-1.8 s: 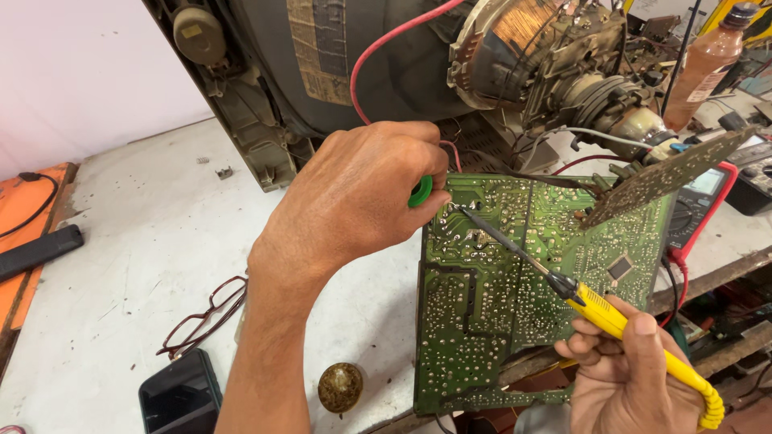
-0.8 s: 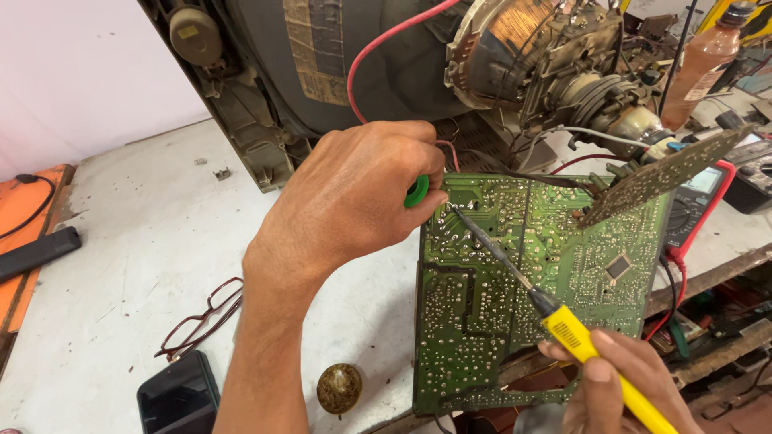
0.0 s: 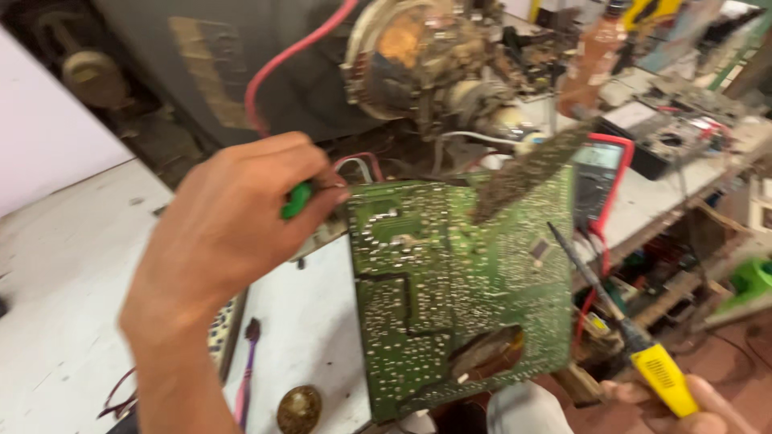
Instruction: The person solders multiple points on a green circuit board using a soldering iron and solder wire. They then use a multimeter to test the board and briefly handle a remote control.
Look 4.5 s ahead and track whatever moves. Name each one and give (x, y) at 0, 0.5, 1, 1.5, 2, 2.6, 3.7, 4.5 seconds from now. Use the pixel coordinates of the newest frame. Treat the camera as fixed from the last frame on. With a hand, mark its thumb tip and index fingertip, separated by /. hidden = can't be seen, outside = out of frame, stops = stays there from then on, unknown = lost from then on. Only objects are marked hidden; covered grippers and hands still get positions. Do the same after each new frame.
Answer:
yellow soldering iron: (654, 366) (725, 393) (677, 384) (650, 376) (615, 354) (608, 349) (593, 361) (582, 360)
green solder wire spool: (296, 200) (279, 205) (331, 226) (370, 247) (420, 260) (420, 249) (400, 248) (380, 244)
left hand: (340, 200)/(313, 189) (330, 204)/(318, 187) (383, 237)/(364, 215) (412, 249)/(396, 230) (459, 275)/(435, 255) (439, 257)/(430, 245) (422, 248)/(412, 238) (404, 245)/(395, 237)
right hand: (682, 380)/(689, 357) (769, 419)/(765, 389) (727, 408)/(711, 376) (690, 395)/(684, 371) (647, 373)/(642, 353) (641, 366)/(637, 349) (624, 378)/(622, 353) (617, 370)/(612, 354)

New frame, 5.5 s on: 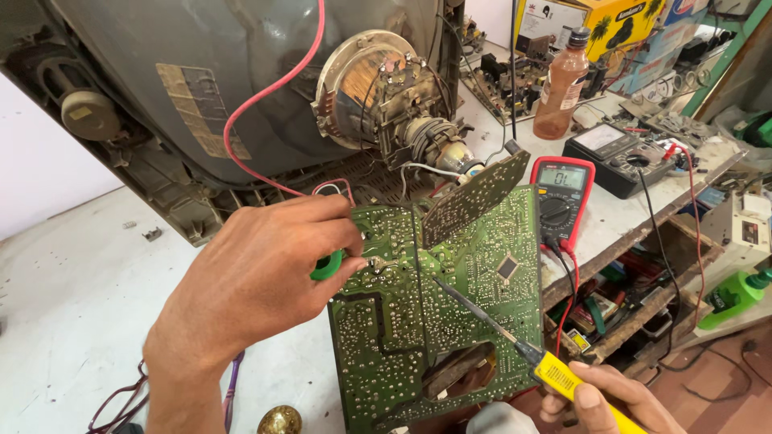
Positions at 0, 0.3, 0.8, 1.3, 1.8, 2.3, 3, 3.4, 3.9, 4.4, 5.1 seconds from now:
yellow soldering iron: (554, 373) (554, 374) (558, 366) (742, 301) outside outside (757, 72) (721, 85) (725, 89) (749, 96) (749, 96)
green solder wire spool: (327, 265) (326, 268) (323, 267) (292, 250) (266, 249) (268, 245) (272, 256) (274, 251) (278, 245) (288, 269) (278, 326)
left hand: (356, 267)/(348, 252) (354, 268)/(348, 252) (355, 268)/(348, 250) (331, 254)/(315, 232) (309, 253)/(300, 236) (313, 243)/(302, 229) (315, 254)/(301, 233) (319, 250)/(305, 235) (318, 248)/(306, 234) (317, 284)/(300, 269) (282, 330)/(284, 296)
right hand: (587, 385)/(580, 371) (586, 388)/(580, 371) (596, 377)/(585, 367) outside outside outside outside (744, 68)/(733, 77) (737, 79)/(731, 85) (728, 141)/(753, 114) (525, 290)/(533, 250)

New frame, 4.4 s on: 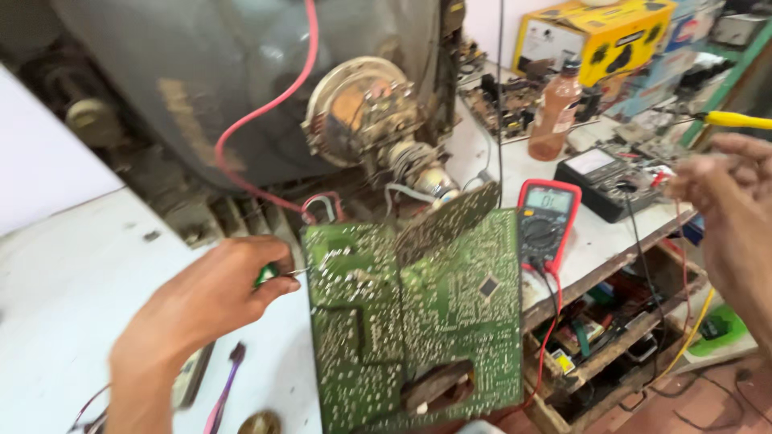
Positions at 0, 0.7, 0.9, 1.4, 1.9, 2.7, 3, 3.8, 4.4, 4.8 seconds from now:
green solder wire spool: (267, 275) (262, 318) stops
large green circuit board: (416, 319) (416, 319) (412, 302) (412, 306) (436, 387) (456, 402) (455, 390) (409, 340) (397, 336) (404, 349)
left hand: (294, 291)/(279, 276) (261, 334)/(265, 301) (283, 320)/(273, 285) (306, 320)/(301, 286) (296, 430)/(288, 394) outside outside outside outside outside
right hand: (698, 167)/(722, 142) (497, 305)/(507, 265) (506, 283)/(520, 241) (510, 282)/(510, 253) (565, 364)/(572, 335) (561, 327)/(588, 319) (548, 325)/(566, 305) (488, 279)/(481, 272) (502, 272)/(496, 246) (526, 277)/(517, 253)

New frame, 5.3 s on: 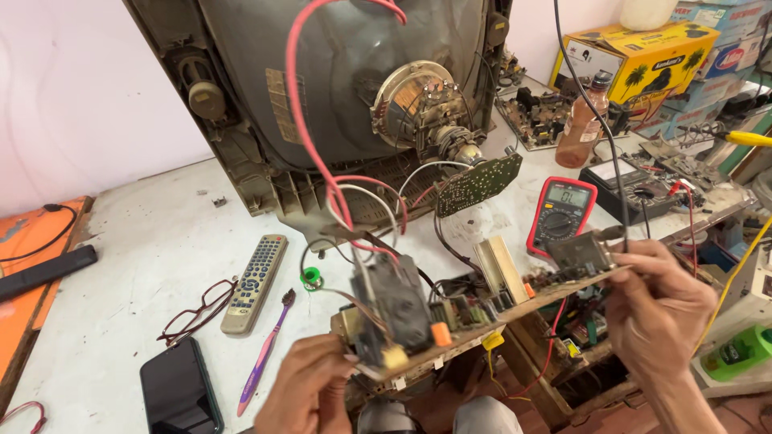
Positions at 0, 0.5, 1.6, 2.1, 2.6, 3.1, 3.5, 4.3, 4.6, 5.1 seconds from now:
large green circuit board: (470, 313) (433, 310) (458, 290) (461, 284) (470, 347) (470, 347) (470, 347) (470, 347) (464, 344) (465, 303)
bundled black power cord: hidden hidden hidden hidden outside outside outside outside (500, 424) (505, 394)
left hand: (350, 356)/(345, 356) (338, 315)/(330, 294) (368, 283)/(364, 263) (362, 306)/(348, 287) outside/(403, 417) outside outside outside/(374, 419) (346, 355)/(341, 338) (358, 276)/(353, 262)
right hand: (614, 268)/(614, 259) (547, 229)/(545, 219) (539, 216)/(536, 208) (534, 247)/(555, 219) (592, 365)/(599, 357) outside outside outside/(525, 421) (543, 404)/(522, 397) (543, 374)/(534, 361)

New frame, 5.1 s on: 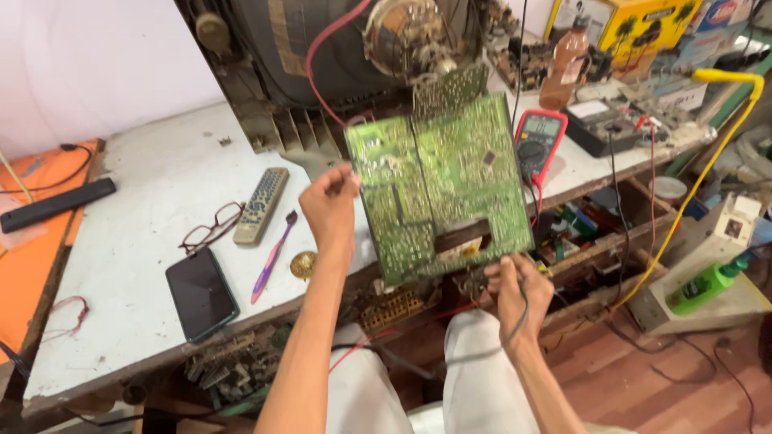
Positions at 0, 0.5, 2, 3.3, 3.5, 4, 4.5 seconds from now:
bundled black power cord: (475, 285) (470, 310) (437, 338) (421, 310) (417, 310) (415, 303) (424, 312)
red and black multimeter leads: (347, 350) (347, 350) (347, 350) (347, 350) (347, 350) (360, 339) (412, 397)
left hand: (355, 176)/(350, 165) (354, 146)/(352, 136) (443, 333)/(434, 314) (312, 340)/(313, 336) (307, 360)/(308, 352) (346, 358)/(338, 346) (394, 424)/(399, 412)
right hand: (505, 258)/(499, 252) (472, 266)/(474, 257) (424, 399)/(412, 380) (423, 293)/(417, 304) (422, 294)/(415, 304) (420, 291)/(410, 293) (467, 305)/(459, 302)

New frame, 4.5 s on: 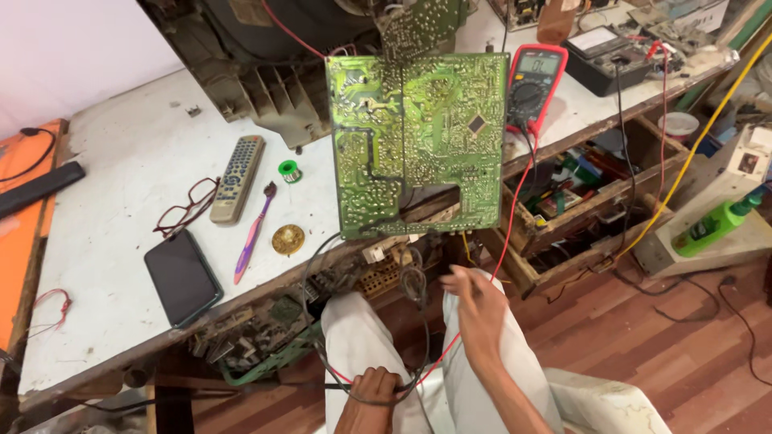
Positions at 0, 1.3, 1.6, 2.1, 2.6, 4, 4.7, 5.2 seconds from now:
red and black multimeter leads: (392, 388) (532, 264) (553, 270) (598, 205) (585, 161) (577, 198) (575, 216) (574, 220)
left hand: (393, 393)/(397, 382) (477, 335)/(472, 331) (507, 325)/(504, 323) (571, 215)/(573, 219) (558, 151)/(561, 148) (541, 154)/(542, 146) (540, 156)/(534, 135) (541, 155)/(537, 141)
right hand: (459, 273)/(452, 270) (574, 206)/(590, 191) (541, 118)/(564, 78) (530, 102)/(546, 71) (533, 103)/(544, 68) (534, 110)/(528, 87) (535, 115)/(526, 92) (533, 120)/(528, 91)

